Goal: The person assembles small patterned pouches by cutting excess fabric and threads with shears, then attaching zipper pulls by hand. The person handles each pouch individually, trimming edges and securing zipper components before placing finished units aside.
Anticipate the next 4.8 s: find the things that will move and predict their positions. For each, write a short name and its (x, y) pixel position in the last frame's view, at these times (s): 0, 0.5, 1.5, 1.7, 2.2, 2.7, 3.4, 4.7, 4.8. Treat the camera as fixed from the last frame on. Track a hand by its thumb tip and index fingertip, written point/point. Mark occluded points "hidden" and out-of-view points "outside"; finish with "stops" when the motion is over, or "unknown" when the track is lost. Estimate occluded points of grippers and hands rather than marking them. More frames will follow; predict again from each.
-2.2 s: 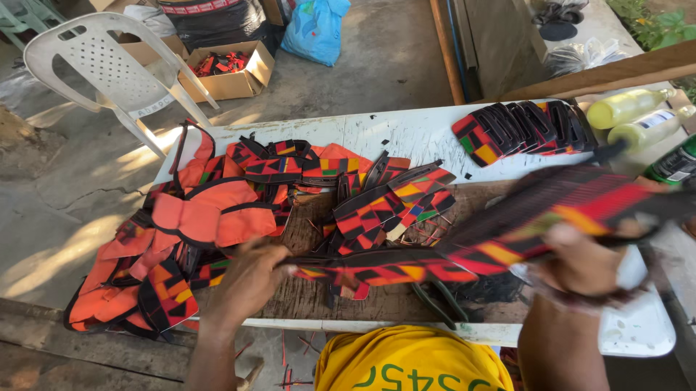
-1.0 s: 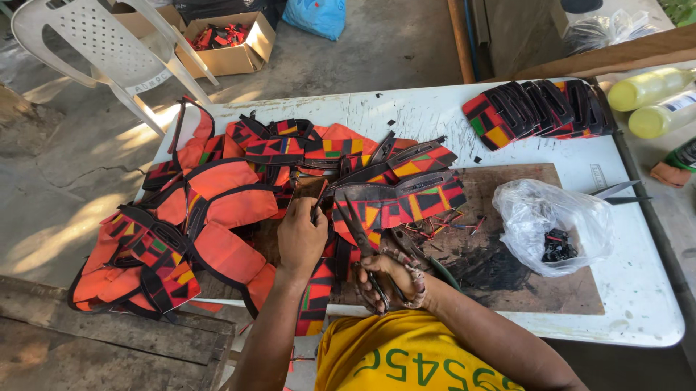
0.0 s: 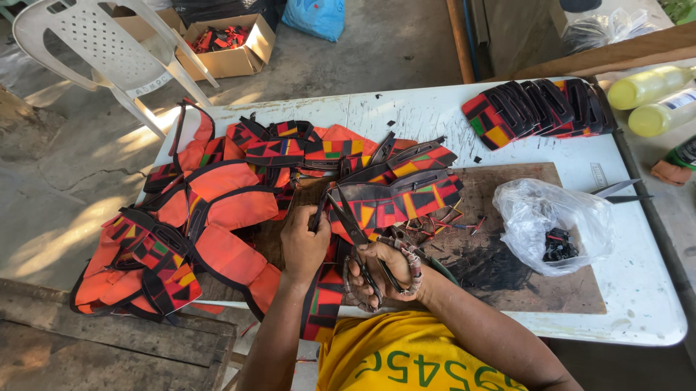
large shears with cloth-wrapped handles: (357, 237) (352, 251) (340, 217) (345, 220) (420, 189) outside (542, 197) (402, 267) (415, 260)
long chain of patterned pouch panels: (326, 288) (324, 284) (325, 310) (325, 307) (357, 260) (397, 251) (303, 266) (218, 256) (224, 257)
left hand: (324, 213)/(317, 211) (311, 209)/(307, 207) (320, 216)/(314, 215) (320, 218)/(313, 217) (336, 227)/(324, 219) (329, 275)/(338, 251) (325, 249)/(320, 235) (363, 225)/(363, 222) (351, 217)/(349, 212)
right hand: (360, 246)/(358, 272) (364, 269)/(359, 293) (349, 222)/(339, 250) (350, 227)/(351, 252) (375, 235)/(373, 204) (618, 196)/(663, 169) (525, 208)/(512, 220) (412, 298)/(403, 316) (408, 287)/(405, 302)

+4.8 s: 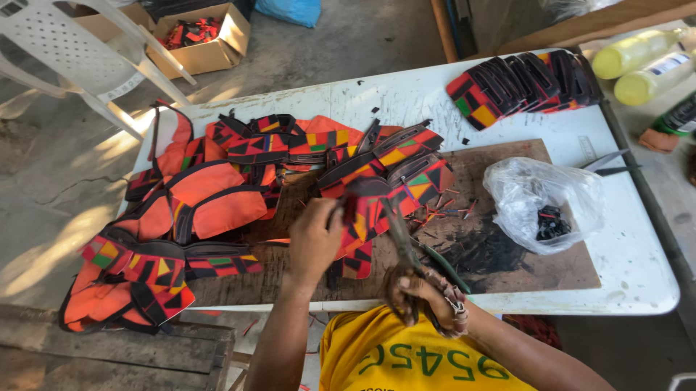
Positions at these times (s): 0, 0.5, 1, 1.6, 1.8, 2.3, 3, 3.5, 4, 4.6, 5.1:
large shears with cloth-wrapped handles: (403, 248) (357, 214) (350, 244) (336, 225) (336, 226) (339, 201) (333, 239) (323, 220) (429, 220) (471, 199) (458, 211)
long chain of patterned pouch panels: (207, 261) (186, 259) stops
patterned zipper pouch with orange lining: (364, 215) (346, 208) (340, 214) (343, 207) (342, 208) (328, 209) (342, 215) (346, 215) (344, 226) (417, 203) (387, 167)
left hand: (336, 209)/(333, 204) (290, 215)/(297, 211) (295, 199)/(304, 184) (296, 209)/(302, 203) (296, 209)/(301, 206) (300, 222)/(305, 215) (293, 216)/(298, 205) (303, 232)/(306, 215) (319, 170)/(305, 159) (403, 218)/(383, 207) (360, 163)/(350, 169)
right hand: (398, 275)/(397, 289) (361, 229)/(362, 256) (343, 236)/(346, 262) (343, 227)/(338, 260) (343, 225)/(338, 259) (340, 212)/(330, 235) (345, 249)/(339, 281) (331, 228)/(325, 257) (417, 242)/(423, 256) (472, 207)/(450, 225) (451, 210)/(438, 231)

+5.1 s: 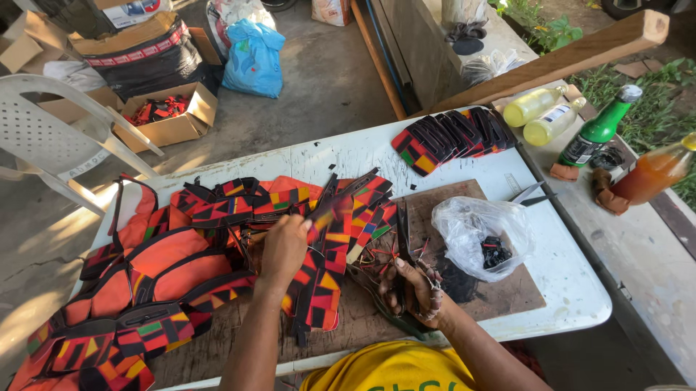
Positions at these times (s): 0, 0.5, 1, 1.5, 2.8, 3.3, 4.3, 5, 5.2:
large shears with cloth-wrapped handles: (405, 252) (430, 191) (417, 177) (408, 199) (401, 208) (406, 224) (399, 259) (430, 242) (431, 232)
patterned zipper pouch with orange lining: (335, 217) (373, 210) (368, 190) (359, 198) (355, 211) (358, 227) (316, 282) (330, 279) (332, 279)
left hand: (312, 215)/(304, 221) (359, 234)/(363, 217) (356, 211)/(357, 210) (355, 226)/(347, 204) (350, 239)/(338, 211) (344, 218)/(336, 219) (352, 240)/(357, 217) (353, 232)/(357, 206) (352, 230)/(349, 196)
right hand: (398, 252)/(389, 272) (397, 230)/(390, 206) (403, 213)/(396, 203) (382, 224)/(384, 215) (366, 241)/(377, 234) (370, 254)/(377, 228) (394, 280)/(399, 269) (419, 252)/(429, 246) (444, 244)/(453, 227)

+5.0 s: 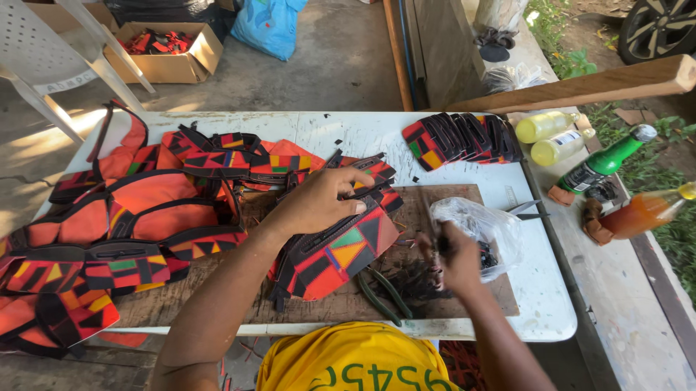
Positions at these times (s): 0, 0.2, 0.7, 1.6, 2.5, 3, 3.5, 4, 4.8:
large shears with cloth-wrapped handles: (432, 234) (436, 225) (432, 220) (481, 193) (494, 234) (474, 231) (441, 258) (437, 284) (437, 284)
patterned zipper pouch with orange lining: (343, 250) (346, 250) (349, 257) (365, 260) (350, 210) (354, 221) (326, 287) (357, 293) (380, 262)
left hand: (366, 209)/(372, 184) (365, 207)/(368, 172) (373, 216)/(373, 175) (368, 232)/(366, 201) (356, 234)/(353, 233) (354, 241)/(352, 238) (346, 239)/(341, 229) (381, 271)/(370, 243) (380, 239)/(378, 235)
right hand: (418, 241)/(428, 237) (445, 238)/(458, 223) (442, 232)/(458, 224) (402, 213)/(419, 213) (451, 256)/(451, 231) (443, 258)/(445, 236) (419, 287)/(426, 266) (487, 252)/(483, 247) (396, 233)/(398, 223)

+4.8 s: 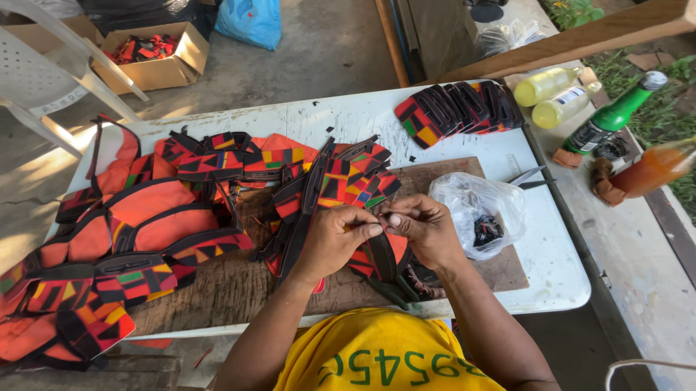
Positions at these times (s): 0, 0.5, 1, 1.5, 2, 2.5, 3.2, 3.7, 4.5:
patterned zipper pouch with orange lining: (381, 252) (376, 248) (377, 251) (370, 235) (343, 268) (375, 286) (377, 291) (376, 288) (377, 296)
small black zipper pull: (385, 222) (377, 217) (377, 221) (376, 228) (375, 235) (374, 243) (375, 253) (381, 243) (382, 250)
left hand: (378, 229)/(376, 224) (371, 218)/(370, 214) (374, 223)/(369, 218) (349, 207)/(349, 203) (302, 198)/(302, 198) (365, 246)/(372, 242) (370, 258)/(373, 256) (370, 251)/(373, 244) (376, 254)/(376, 250)
right hand: (396, 220)/(397, 210) (383, 222)/(381, 213) (383, 225)/(379, 216) (392, 254)/(385, 222) (419, 235)/(416, 232) (383, 257)/(380, 237) (383, 264)/(367, 234) (392, 252)/(383, 232) (388, 253)/(381, 243)

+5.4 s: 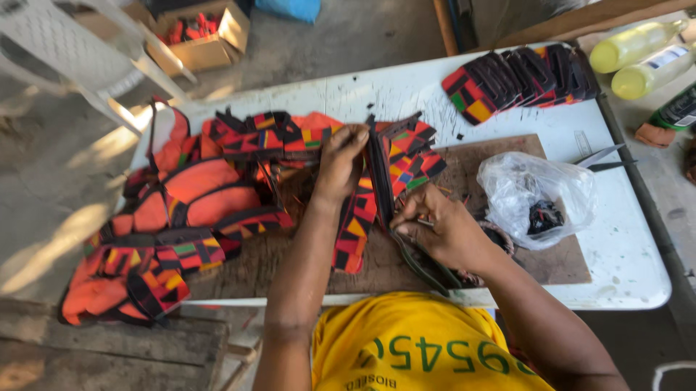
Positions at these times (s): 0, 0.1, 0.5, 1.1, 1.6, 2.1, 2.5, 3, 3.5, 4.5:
patterned zipper pouch with orange lining: (378, 176) (375, 178) (378, 179) (378, 154) (381, 177) (412, 250) (429, 213) (444, 251) (414, 217) (414, 214)
left hand: (362, 133)/(366, 131) (365, 134)/(368, 133) (364, 136)/(367, 138) (369, 104)/(372, 106) (376, 135)/(380, 137) (420, 204)/(421, 203) (458, 238)/(419, 192) (448, 258)/(423, 226) (410, 210)/(407, 202) (402, 199)/(402, 200)
right hand: (401, 229)/(411, 216) (397, 226)/(406, 213) (395, 222)/(406, 208) (392, 213)/(408, 200) (402, 228)/(406, 218) (419, 239)/(422, 210) (435, 190)/(425, 201) (443, 226)/(444, 229) (419, 210)/(424, 207) (408, 204)/(415, 203)

